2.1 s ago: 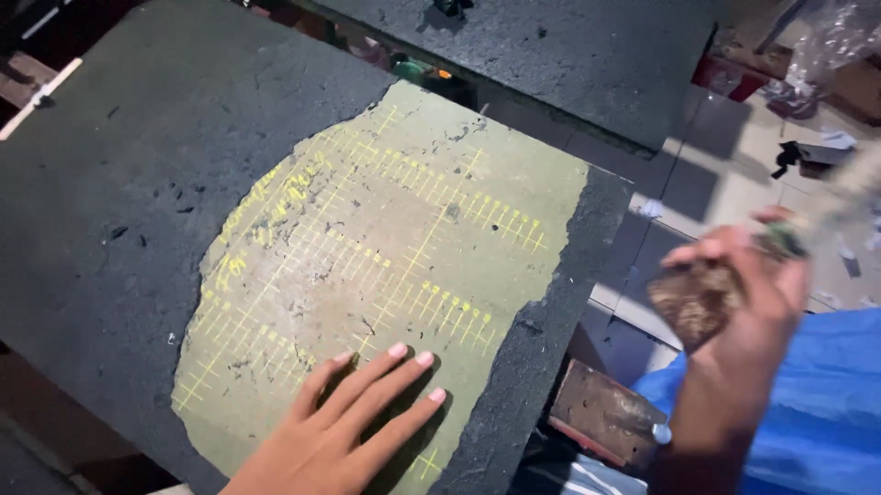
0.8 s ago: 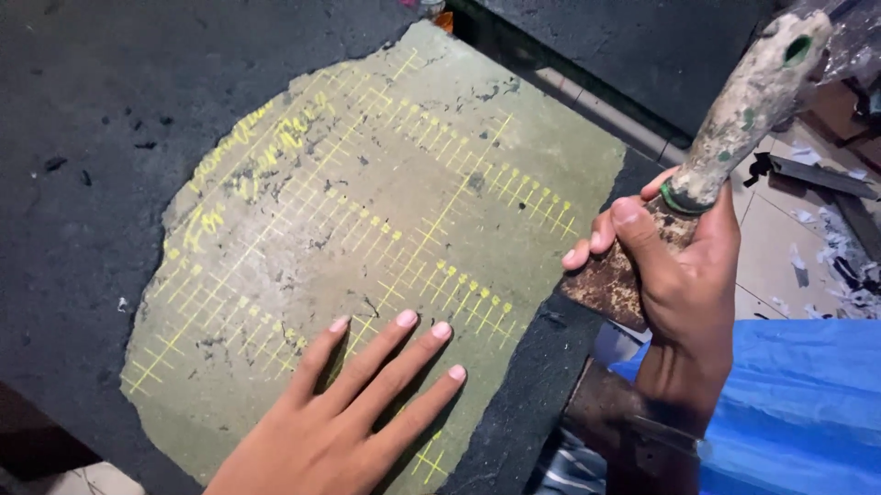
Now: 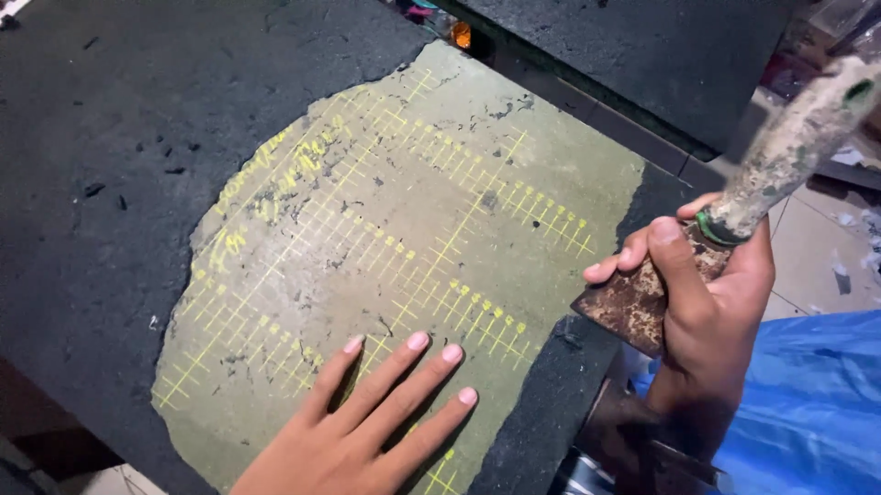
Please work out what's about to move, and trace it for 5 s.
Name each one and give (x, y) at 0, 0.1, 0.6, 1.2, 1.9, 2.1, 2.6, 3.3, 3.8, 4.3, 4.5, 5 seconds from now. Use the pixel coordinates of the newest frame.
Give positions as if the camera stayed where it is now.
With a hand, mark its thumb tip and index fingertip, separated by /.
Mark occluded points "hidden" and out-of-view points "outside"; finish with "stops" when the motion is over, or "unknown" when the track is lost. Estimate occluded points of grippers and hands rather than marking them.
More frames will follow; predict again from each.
rusty putty knife with paint-crusted green handle: (724, 223) (716, 220) (692, 215) (707, 222) (408, 322) (359, 425) (355, 398) (307, 352) (307, 362) (314, 374) (260, 316) (351, 158)
left hand: outside/(477, 387) outside/(480, 386) (462, 466)/(474, 383) outside/(478, 384) outside/(433, 356) (404, 490)/(399, 457) (374, 440)/(347, 395) (336, 401)/(272, 421) (340, 404)/(280, 429) (309, 435)/(301, 443) (199, 374)/(257, 323) (144, 241)/(128, 204)
right hand: (656, 218)/(681, 216) (647, 219)/(674, 217) (618, 225)/(648, 229) (633, 225)/(659, 217) (368, 413)/(385, 286) (345, 471)/(372, 408) (551, 356)/(594, 343) outside outside (338, 48)/outside (284, 402)/(154, 332) (417, 203)/(350, 150)

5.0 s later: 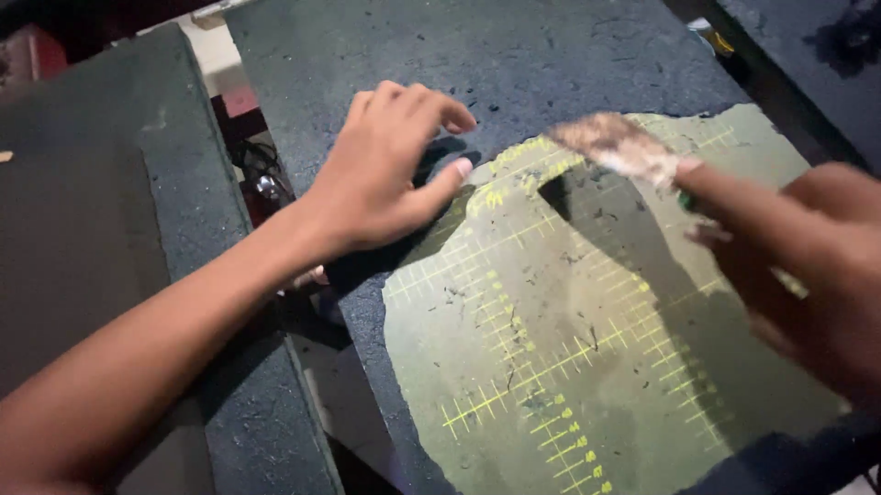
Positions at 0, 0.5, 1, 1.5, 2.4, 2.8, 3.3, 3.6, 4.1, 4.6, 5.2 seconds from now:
rusty putty knife with paint-crusted green handle: (677, 176) (588, 225) (621, 214) (641, 201) (661, 187) (675, 186) (675, 182) (713, 197) (754, 153) (852, 139) (812, 144)
left hand: (465, 166)/(465, 132) (463, 174)/(460, 143) (471, 181)/(461, 156) (469, 182)/(463, 157) (480, 188)/(468, 159) (480, 187)/(470, 160) (477, 190)/(468, 160) (477, 189)/(468, 159) (471, 187)/(462, 158) (467, 180)/(466, 157) (466, 180)/(465, 156)
right hand: (717, 244)/(686, 170) (589, 247)/(582, 196) (631, 238)/(617, 177) (665, 241)/(640, 186) (681, 223)/(665, 200) (692, 233)/(681, 206) (703, 228)/(681, 219) (740, 241)/(726, 214) (753, 182)/(753, 146) (857, 146)/(876, 143) (816, 170)/(864, 173)

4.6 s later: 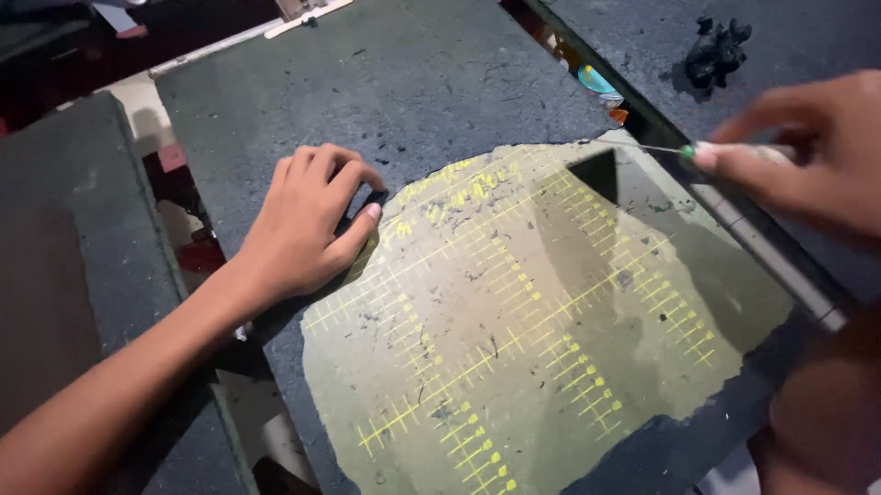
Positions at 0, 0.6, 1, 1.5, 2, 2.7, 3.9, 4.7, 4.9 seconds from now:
rusty putty knife with paint-crusted green handle: (688, 153) (651, 159) (647, 203) (638, 186) (688, 175) (704, 177) (680, 174) (682, 177) (688, 186)
right hand: (689, 158)/(709, 154) (655, 181)/(695, 180) (632, 234)/(671, 226) (634, 208)/(656, 224) (689, 195)/(715, 207) (698, 195)/(725, 188) (677, 195)/(701, 201) (677, 197)/(707, 209) (687, 208)/(709, 217)

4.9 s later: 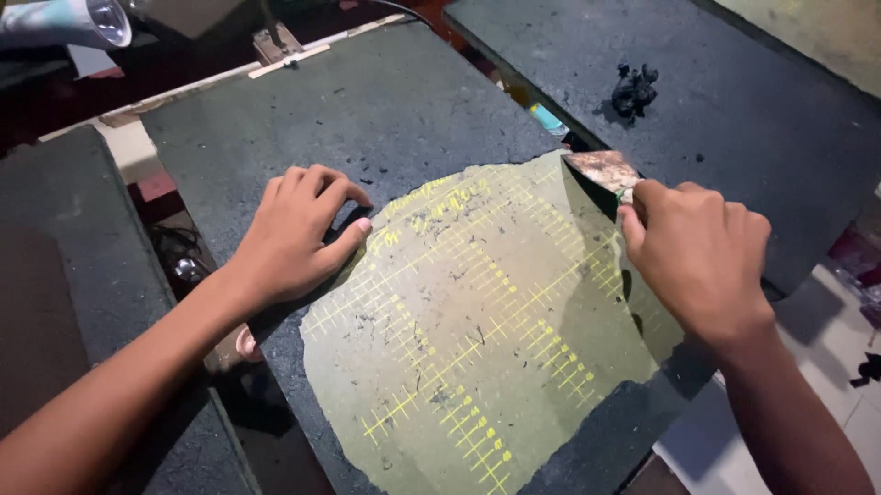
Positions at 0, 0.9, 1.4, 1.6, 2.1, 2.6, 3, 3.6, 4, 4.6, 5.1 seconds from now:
rusty putty knife with paint-crusted green handle: (626, 193) (611, 185) (619, 190) (606, 186) (602, 198) (615, 195) (616, 195) (598, 199) (598, 202) (608, 196) (594, 204)
right hand: (628, 209)/(645, 216) (602, 200)/(629, 210) (619, 207)/(631, 199) (607, 206)/(621, 196) (593, 216)/(615, 230) (612, 215)/(634, 214) (615, 218)/(630, 204) (590, 215)/(610, 230) (598, 216)/(620, 230) (614, 216)/(622, 199) (591, 219)/(612, 235)

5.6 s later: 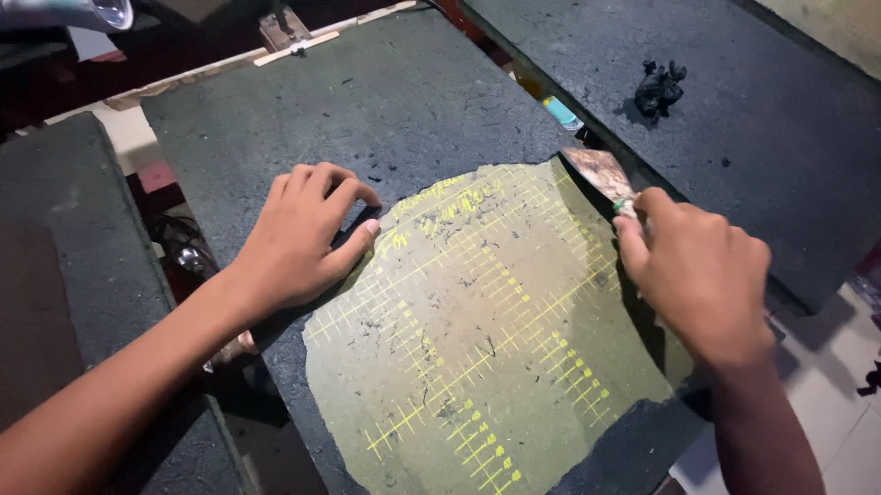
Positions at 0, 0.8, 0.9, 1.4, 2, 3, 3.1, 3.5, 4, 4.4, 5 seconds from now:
rusty putty knife with paint-crusted green handle: (625, 205) (616, 202) (614, 207) (613, 199) (628, 206) (650, 198) (643, 200) (623, 188) (620, 205) (625, 198) (632, 189)
right hand: (622, 223)/(647, 223) (608, 228)/(628, 237) (605, 226)/(627, 237) (612, 214)/(630, 230) (624, 226)/(643, 218) (647, 217)/(668, 200) (638, 223)/(655, 205) (652, 231)/(642, 232) (618, 223)/(638, 237) (629, 213)/(648, 228) (647, 213)/(648, 223)

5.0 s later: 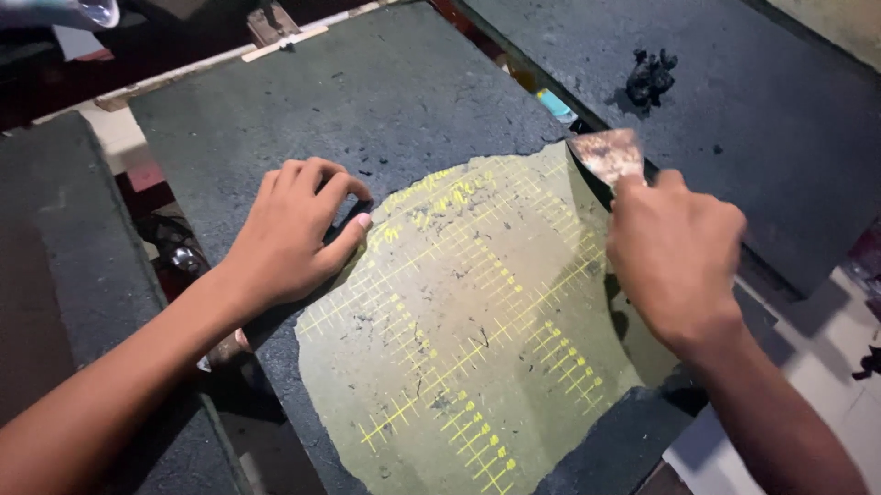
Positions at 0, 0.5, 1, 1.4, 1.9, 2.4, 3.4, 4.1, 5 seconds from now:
rusty putty knife with paint-crusted green handle: (624, 179) (622, 188) (639, 187) (622, 169) (618, 176) (614, 187) (679, 133) (710, 121) (691, 133)
left hand: (366, 221)/(363, 199) (367, 222)/(362, 199) (367, 222)/(363, 198) (365, 222)/(361, 195) (365, 221)/(361, 195) (368, 221)/(364, 197) (453, 231)/(439, 239) (565, 132)/(564, 125) (585, 114)/(574, 116)
right hand: (639, 202)/(640, 212) (619, 207)/(636, 212) (637, 207)/(654, 191) (626, 200)/(638, 209) (609, 198)/(633, 200) (611, 200)/(629, 212) (683, 147)/(695, 131) (711, 134)/(726, 124) (694, 148)/(703, 139)

